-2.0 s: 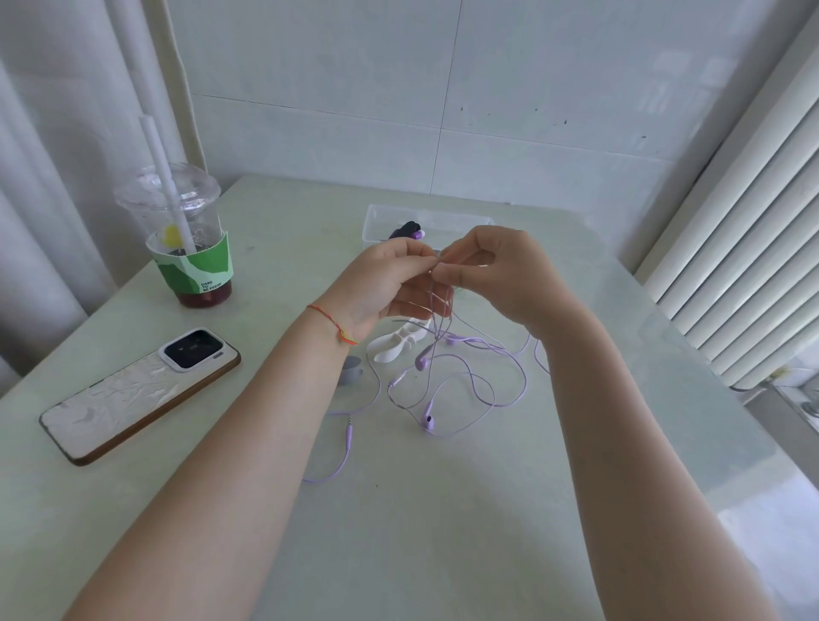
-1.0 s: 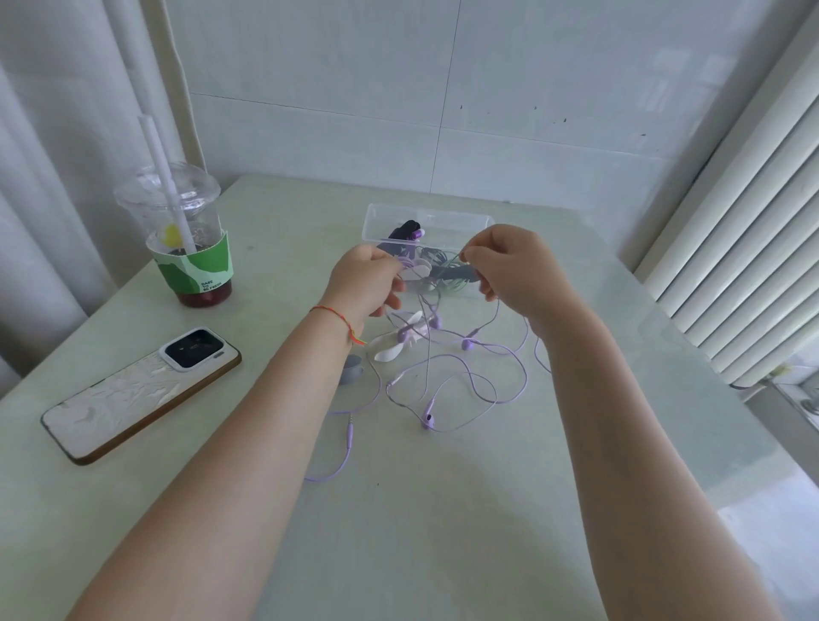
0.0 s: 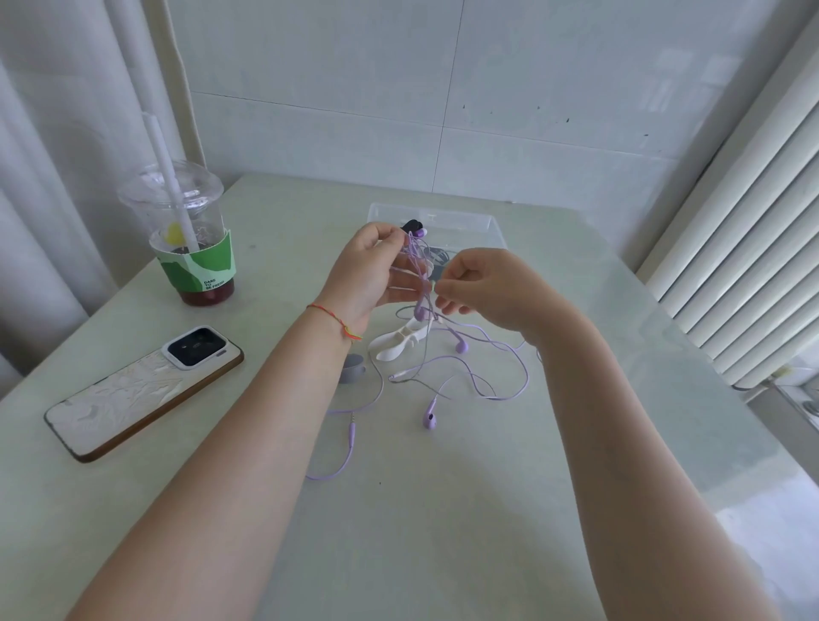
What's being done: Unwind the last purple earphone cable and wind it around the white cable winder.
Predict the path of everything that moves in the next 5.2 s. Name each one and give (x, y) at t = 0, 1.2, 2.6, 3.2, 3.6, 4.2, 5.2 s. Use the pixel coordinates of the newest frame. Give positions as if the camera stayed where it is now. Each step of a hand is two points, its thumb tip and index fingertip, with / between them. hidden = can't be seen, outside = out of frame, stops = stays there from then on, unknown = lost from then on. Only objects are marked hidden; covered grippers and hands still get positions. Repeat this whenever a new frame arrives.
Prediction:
left hand: (401, 235)/(408, 243) (409, 233)/(418, 245) (411, 243)/(424, 265) (434, 278)/(433, 301) (413, 309)/(414, 315) (424, 271)/(426, 274) (414, 222)/(425, 264)
right hand: (434, 284)/(444, 294) (452, 264)/(443, 279) (476, 276)/(464, 272) (452, 275)/(436, 237) (488, 245)/(479, 247) (493, 271)/(459, 260) (448, 292)/(451, 302)

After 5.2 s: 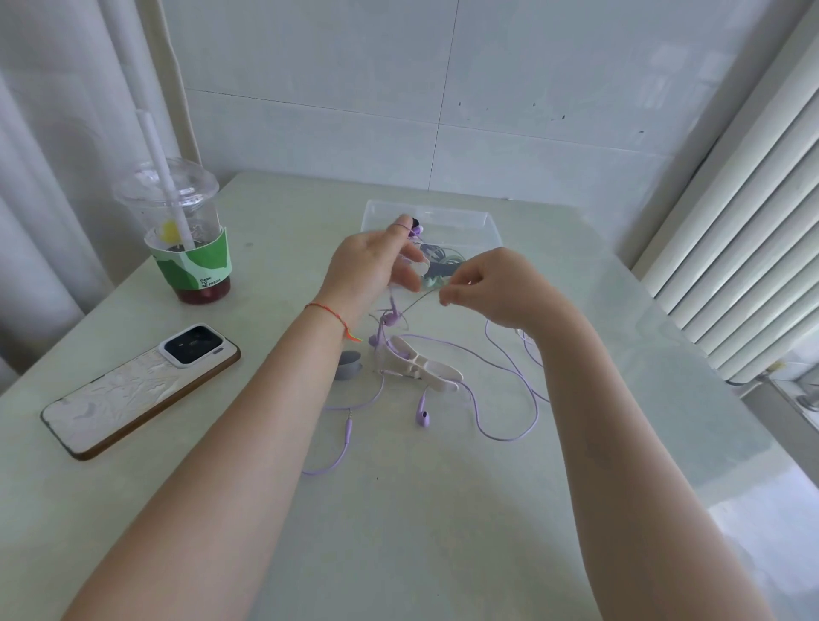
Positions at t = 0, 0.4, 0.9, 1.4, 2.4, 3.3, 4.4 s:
purple wired earphones: (416, 330) (443, 308) (413, 314) (408, 319) (433, 309) (439, 308) (439, 281)
left hand: (410, 219)/(421, 261) (415, 229)/(424, 267) (395, 207)/(398, 235) (381, 199)/(382, 227) (430, 267)/(427, 264) (417, 252)/(422, 251) (374, 290)/(393, 283)
right hand: (445, 289)/(448, 299) (488, 232)/(465, 229) (438, 298)/(457, 316) (407, 305)/(410, 307) (441, 278)/(448, 292) (444, 265)/(450, 266) (533, 225)/(521, 194)

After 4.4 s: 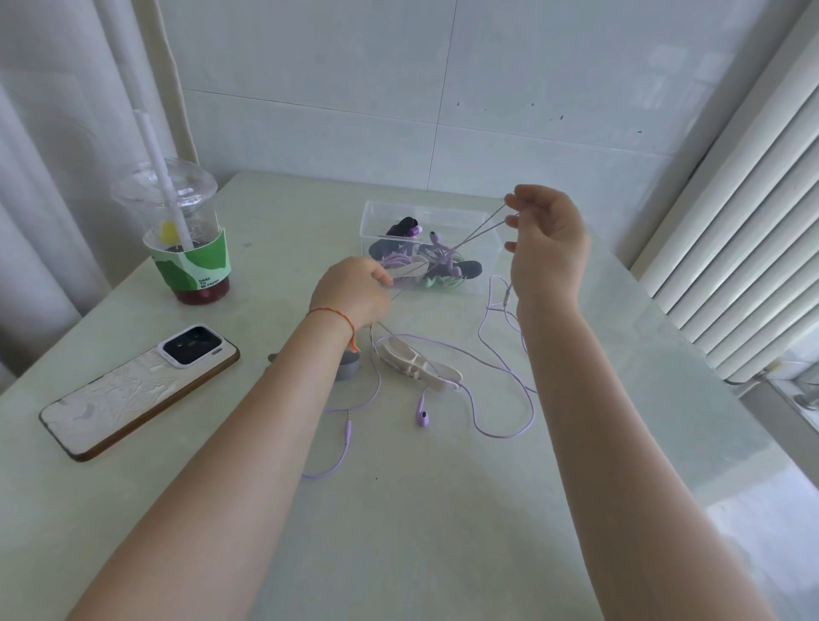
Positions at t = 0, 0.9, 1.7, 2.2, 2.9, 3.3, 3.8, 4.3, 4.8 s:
purple wired earphones: (438, 282) (433, 306) (454, 305) (432, 317) (435, 332) (447, 358) (448, 365) (444, 363) (440, 380)
left hand: (372, 291)/(392, 283) (418, 276)/(431, 276) (423, 306)/(437, 297) (434, 285)/(442, 288) (432, 281)/(434, 289) (438, 321)/(446, 326) (438, 337)/(442, 325) (438, 327)/(439, 332) (439, 357)/(439, 355)
right hand: (531, 225)/(519, 194) (491, 220)/(471, 207) (478, 222)/(460, 237) (479, 231)/(462, 239) (467, 288)/(468, 280) (449, 326)/(450, 322) (456, 334)/(453, 339) (455, 341)/(452, 341) (445, 340)/(444, 348)

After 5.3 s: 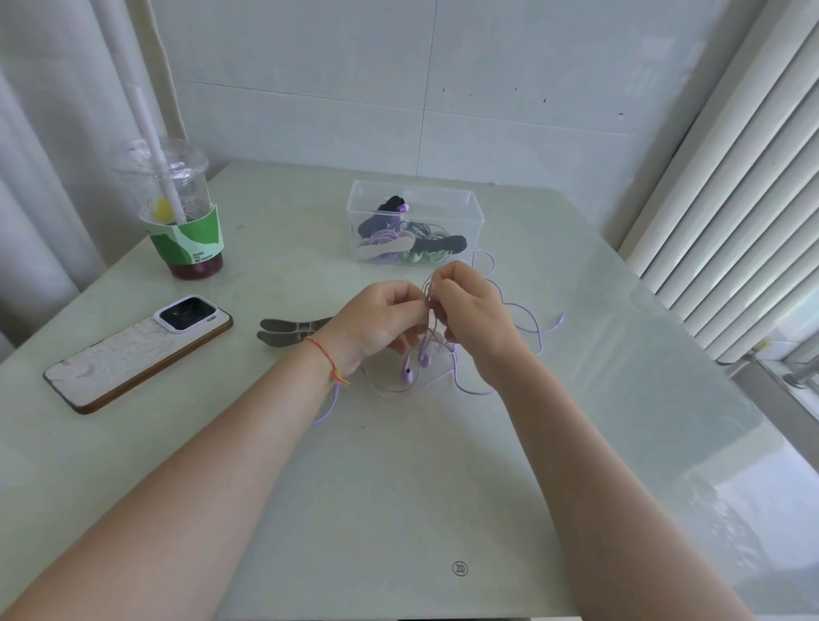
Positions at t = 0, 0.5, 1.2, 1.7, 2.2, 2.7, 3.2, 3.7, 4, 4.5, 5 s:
purple wired earphones: (429, 333) (424, 328) (422, 329) (415, 329) (419, 326) (420, 329) (421, 326) (430, 326) (426, 313) (442, 324) (435, 325)
left hand: (426, 314)/(427, 317) (423, 284)/(418, 295) (418, 287)/(421, 294) (414, 296)/(410, 284) (411, 281)/(416, 282) (420, 284)/(417, 297) (419, 277)/(419, 296) (382, 261)/(395, 275) (369, 260)/(380, 269) (428, 307)/(431, 311) (423, 304)/(427, 305)
right hand: (441, 294)/(435, 295) (445, 287)/(443, 290) (436, 298)/(433, 305) (410, 297)/(413, 294) (427, 296)/(417, 290) (419, 291)/(413, 283) (426, 295)/(415, 292) (450, 280)/(444, 283) (466, 263)/(461, 260) (467, 264)/(465, 267) (448, 272)/(445, 277)

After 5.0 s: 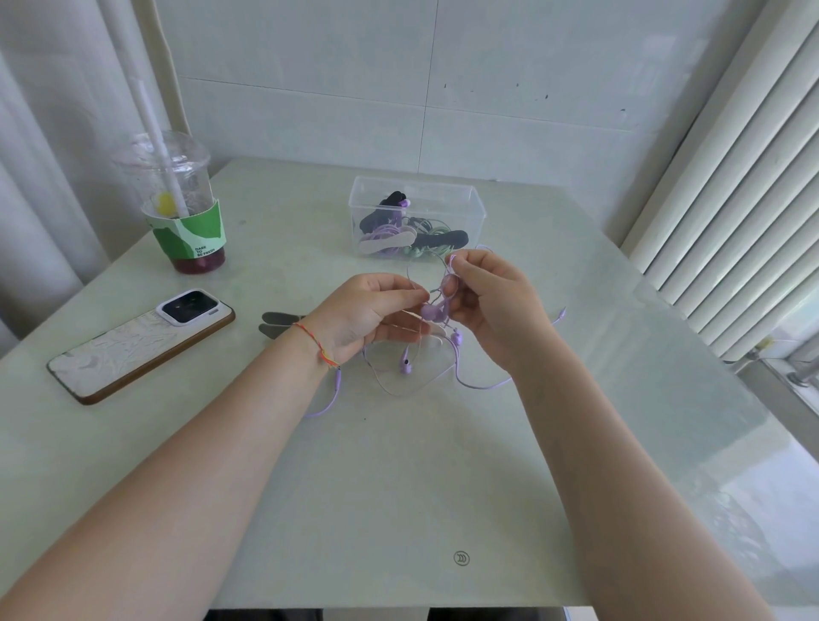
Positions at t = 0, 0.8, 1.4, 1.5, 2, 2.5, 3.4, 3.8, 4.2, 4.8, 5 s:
purple wired earphones: (436, 318) (417, 327) (416, 316) (414, 315) (427, 321) (408, 285) (436, 294) (428, 303) (425, 302) (442, 295) (442, 293)
left hand: (424, 297)/(428, 298) (390, 256)/(396, 259) (353, 264)/(357, 252) (351, 265)/(356, 256) (457, 235)/(455, 225) (387, 213)/(390, 215) (452, 243)/(455, 253) (440, 248)/(442, 257) (428, 259)/(435, 246) (426, 277)/(431, 270) (439, 273)/(433, 271)
right hand: (450, 265)/(447, 270) (418, 300)/(428, 333) (481, 262)/(468, 269) (492, 256)/(481, 265) (450, 235)/(447, 245) (458, 217)/(452, 226) (466, 202)/(455, 212) (500, 203)/(474, 190) (428, 245)/(444, 259) (456, 220)/(456, 230) (454, 215)/(455, 224)

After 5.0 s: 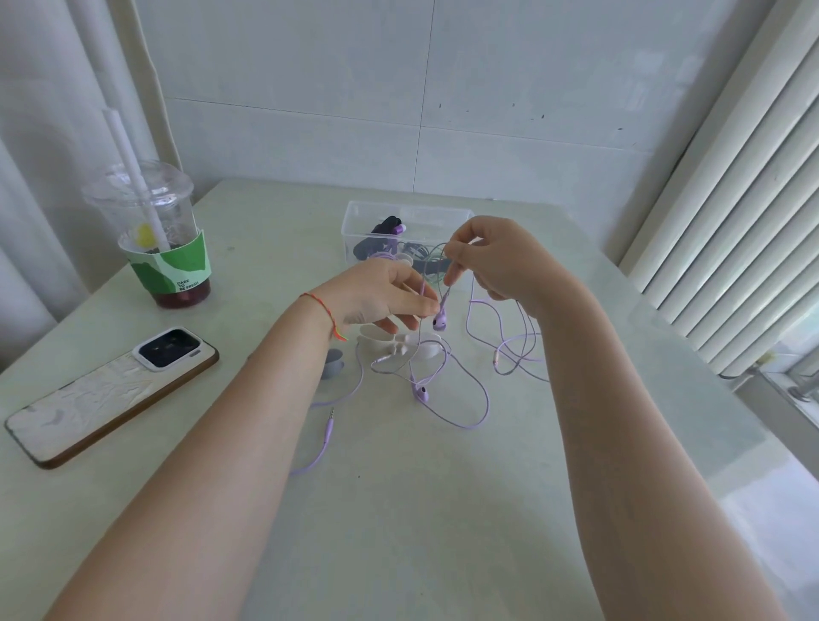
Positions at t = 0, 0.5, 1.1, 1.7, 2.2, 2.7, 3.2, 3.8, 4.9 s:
purple wired earphones: (442, 330) (442, 322) (441, 321) (433, 306) (429, 312) (425, 310) (422, 311) (419, 307) (435, 324)
left hand: (438, 309)/(432, 306) (424, 287)/(435, 293) (449, 291)/(441, 302) (422, 261)/(420, 269) (425, 260)/(424, 260) (423, 269)/(421, 258) (408, 251)/(410, 256) (408, 256)/(408, 260) (395, 256)/(391, 260)
right hand: (453, 248)/(455, 257) (459, 234)/(461, 243) (448, 229)/(449, 234) (461, 238)/(461, 245) (447, 268)/(439, 262) (437, 264)/(444, 271) (443, 263)/(443, 272) (422, 267)/(426, 274) (442, 283)/(445, 287)

